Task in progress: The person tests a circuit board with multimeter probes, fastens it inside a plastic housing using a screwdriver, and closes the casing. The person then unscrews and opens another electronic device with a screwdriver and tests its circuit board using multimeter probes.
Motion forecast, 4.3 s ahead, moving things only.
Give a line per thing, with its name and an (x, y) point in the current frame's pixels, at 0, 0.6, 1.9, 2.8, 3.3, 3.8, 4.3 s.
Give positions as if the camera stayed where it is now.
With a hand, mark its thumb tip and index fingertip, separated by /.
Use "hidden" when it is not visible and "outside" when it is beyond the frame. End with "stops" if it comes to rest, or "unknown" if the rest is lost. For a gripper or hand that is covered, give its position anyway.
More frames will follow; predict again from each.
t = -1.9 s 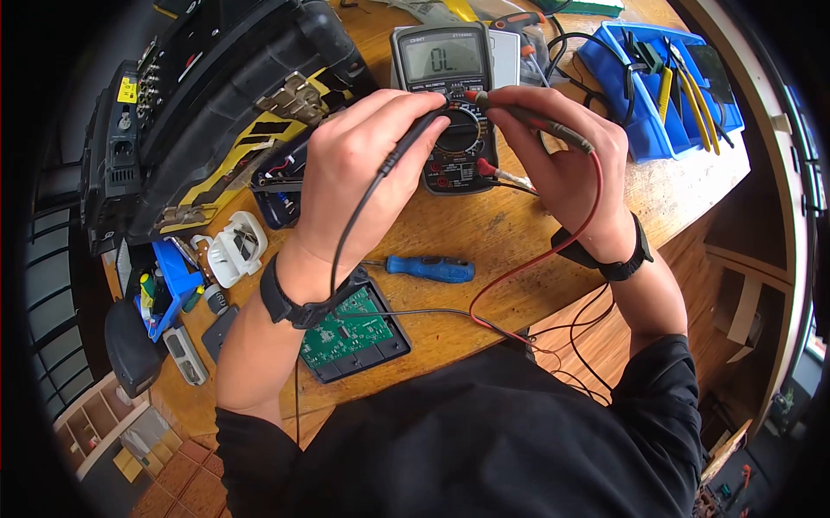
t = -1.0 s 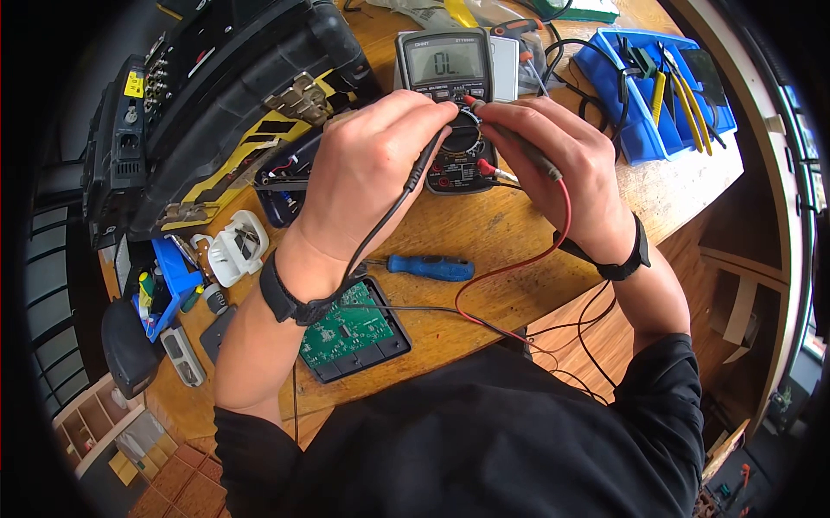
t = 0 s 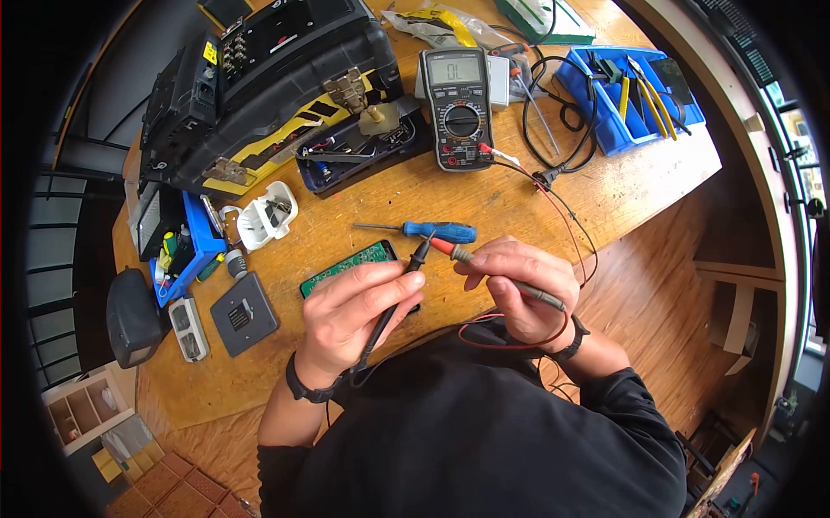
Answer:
black multimeter probe: (398, 293) (394, 300) (375, 294) (367, 293) (352, 297) (350, 295) (363, 288)
red and grey multimeter probe: (497, 271) (490, 280) (473, 277) (476, 263) (444, 102) (435, 218) (446, 142)
left hand: (414, 291)/(420, 272) (408, 295)/(415, 279) (390, 290)/(385, 269) (383, 289)/(378, 265) (364, 296)/(358, 276) (360, 297)/(351, 270) (374, 294)/(365, 261)
right hand: (480, 275)/(469, 260) (474, 282)/(463, 268) (458, 284)/(451, 270) (458, 279)/(452, 262) (449, 142)/(430, 109) (423, 248)/(411, 195) (448, 192)/(428, 150)

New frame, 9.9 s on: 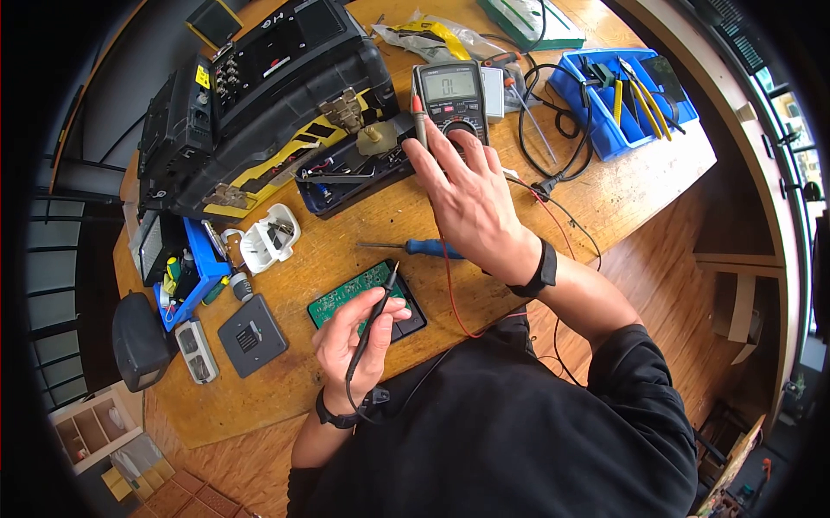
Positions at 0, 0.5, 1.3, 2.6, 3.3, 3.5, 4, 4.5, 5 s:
black multimeter probe: hidden hidden (380, 312) (380, 306) (365, 302) (365, 315) stops
red and grey multimeter probe: (421, 132) (431, 126) (431, 122) (466, 279) (489, 219) (516, 135) (472, 120) (489, 108) (476, 121)
right hand: (434, 182)/(413, 141) (441, 173)/(423, 133) (438, 166)/(423, 127) (470, 285)/(445, 267) (475, 253)/(460, 235) (480, 168)/(485, 146) (450, 142)/(458, 131) (454, 138)/(467, 120) (451, 134)/(462, 124)

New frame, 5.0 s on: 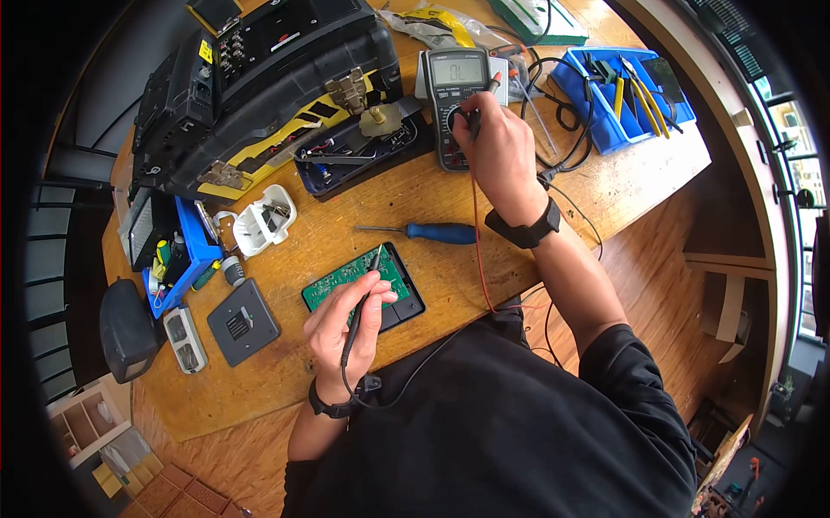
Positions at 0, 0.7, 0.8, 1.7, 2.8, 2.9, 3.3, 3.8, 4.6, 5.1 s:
black multimeter probe: (361, 299) (359, 301) (359, 300) (390, 299) (374, 295) (375, 297) (370, 295) stops
red and grey multimeter probe: (482, 107) (489, 97) (489, 100) (472, 267) (508, 205) (511, 145) (473, 101) (453, 209) (459, 259) (458, 261)
left hand: (375, 296)/(374, 272) (372, 298)/(371, 274) (370, 299)/(371, 275) (396, 297)/(393, 264) (387, 294)/(380, 261) (385, 295)/(378, 262) unknown
right hand: (456, 119)/(468, 110) (458, 126)/(468, 106) (457, 131)/(469, 107) (474, 277)/(466, 259) (486, 236)/(480, 223) (489, 182)/(487, 163) (469, 138)/(462, 119) (450, 241)/(436, 186) (468, 269)/(456, 252) (463, 273)/(454, 257)

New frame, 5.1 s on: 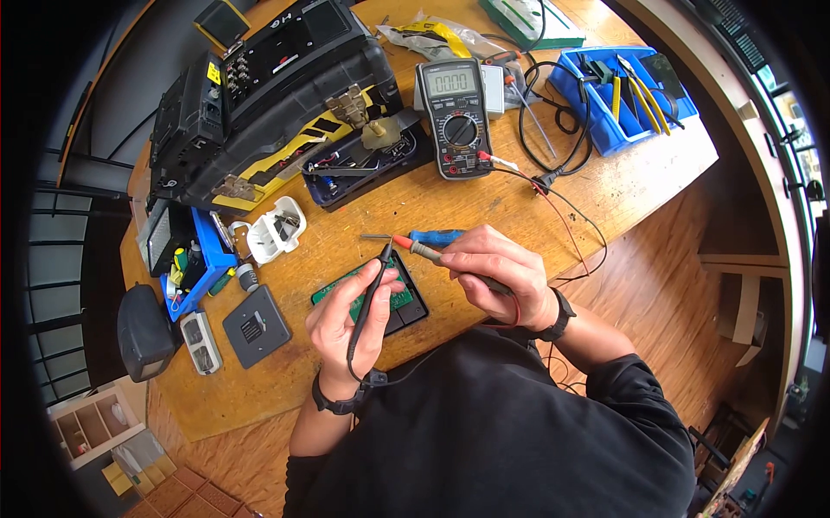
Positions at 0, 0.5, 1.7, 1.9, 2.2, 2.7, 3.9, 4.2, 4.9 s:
black multimeter probe: (368, 295) (365, 292) (344, 276) (326, 270) (310, 265) (292, 265) (328, 292) (331, 288) (313, 309)
red and grey multimeter probe: (450, 264) (450, 264) (434, 240) (426, 231) (395, 243) (371, 226) (390, 268) (386, 271) (366, 313)
left hand: (383, 288)/(374, 259) (382, 285)/(374, 257) (336, 277)/(348, 249) (310, 272)/(323, 242) (313, 276)/(284, 236) (306, 283)/(297, 257) (340, 285)/(332, 270) (341, 282)/(333, 271) (337, 311)/(340, 304)
right hand: (456, 276)/(445, 260) (455, 274)/(444, 258) (453, 261)/(427, 233) (447, 256)/(422, 226) (417, 267)/(384, 253) (404, 261)/(358, 248) (411, 290)/(388, 261) (409, 293)/(384, 265) (452, 136)/(480, 137)

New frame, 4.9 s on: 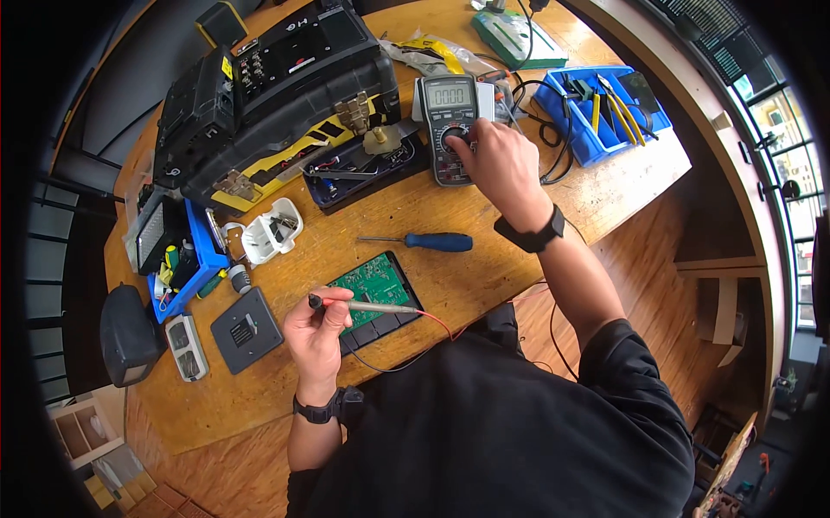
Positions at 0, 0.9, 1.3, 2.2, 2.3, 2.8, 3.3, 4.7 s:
black multimeter probe: (316, 303) (318, 302) (327, 301) (366, 294) (367, 293) (365, 297) (364, 301) hidden
left hand: (341, 304)/(343, 299) (344, 304)/(346, 294) (348, 303)/(354, 292) (373, 288)/(368, 278) (375, 291)/(371, 281) stops
right hand: (450, 144)/(475, 147) (460, 145)/(451, 136) (437, 174)/(435, 153) (386, 278)/(391, 277) (387, 279)/(397, 280) stops

